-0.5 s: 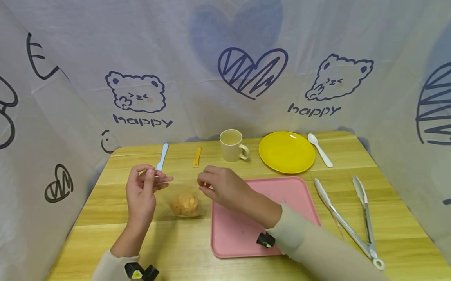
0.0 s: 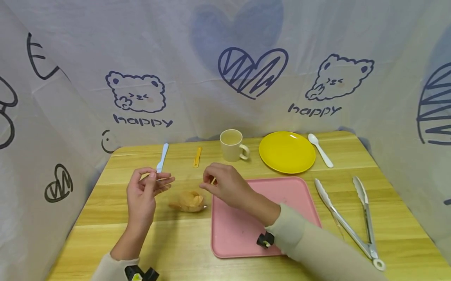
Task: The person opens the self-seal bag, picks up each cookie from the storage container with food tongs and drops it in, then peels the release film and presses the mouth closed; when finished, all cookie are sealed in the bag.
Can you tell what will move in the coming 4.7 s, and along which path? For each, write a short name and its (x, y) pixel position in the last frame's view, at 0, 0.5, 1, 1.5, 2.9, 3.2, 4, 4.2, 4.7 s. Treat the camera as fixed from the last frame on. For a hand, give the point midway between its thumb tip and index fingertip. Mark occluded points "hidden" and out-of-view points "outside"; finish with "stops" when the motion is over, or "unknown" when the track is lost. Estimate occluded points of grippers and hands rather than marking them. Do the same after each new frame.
left hand: (158, 170) (160, 174) (165, 177) (159, 177) (165, 177) (167, 177) (167, 182) (168, 182) (182, 185)
right hand: (203, 183) (205, 174) (202, 174) (203, 171) (197, 178) (200, 179) (202, 182) (200, 182) (188, 185)

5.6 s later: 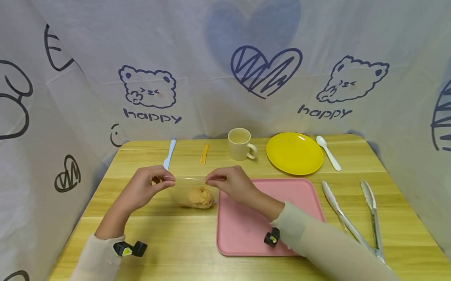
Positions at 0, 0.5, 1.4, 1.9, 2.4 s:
clear self-seal bag of cookies: (193, 194) (190, 195) (187, 221) (188, 216) (193, 218)
left hand: (177, 181) (170, 179) (171, 191) (175, 184) (193, 200)
right hand: (206, 180) (206, 182) (204, 187) (205, 182) (194, 202)

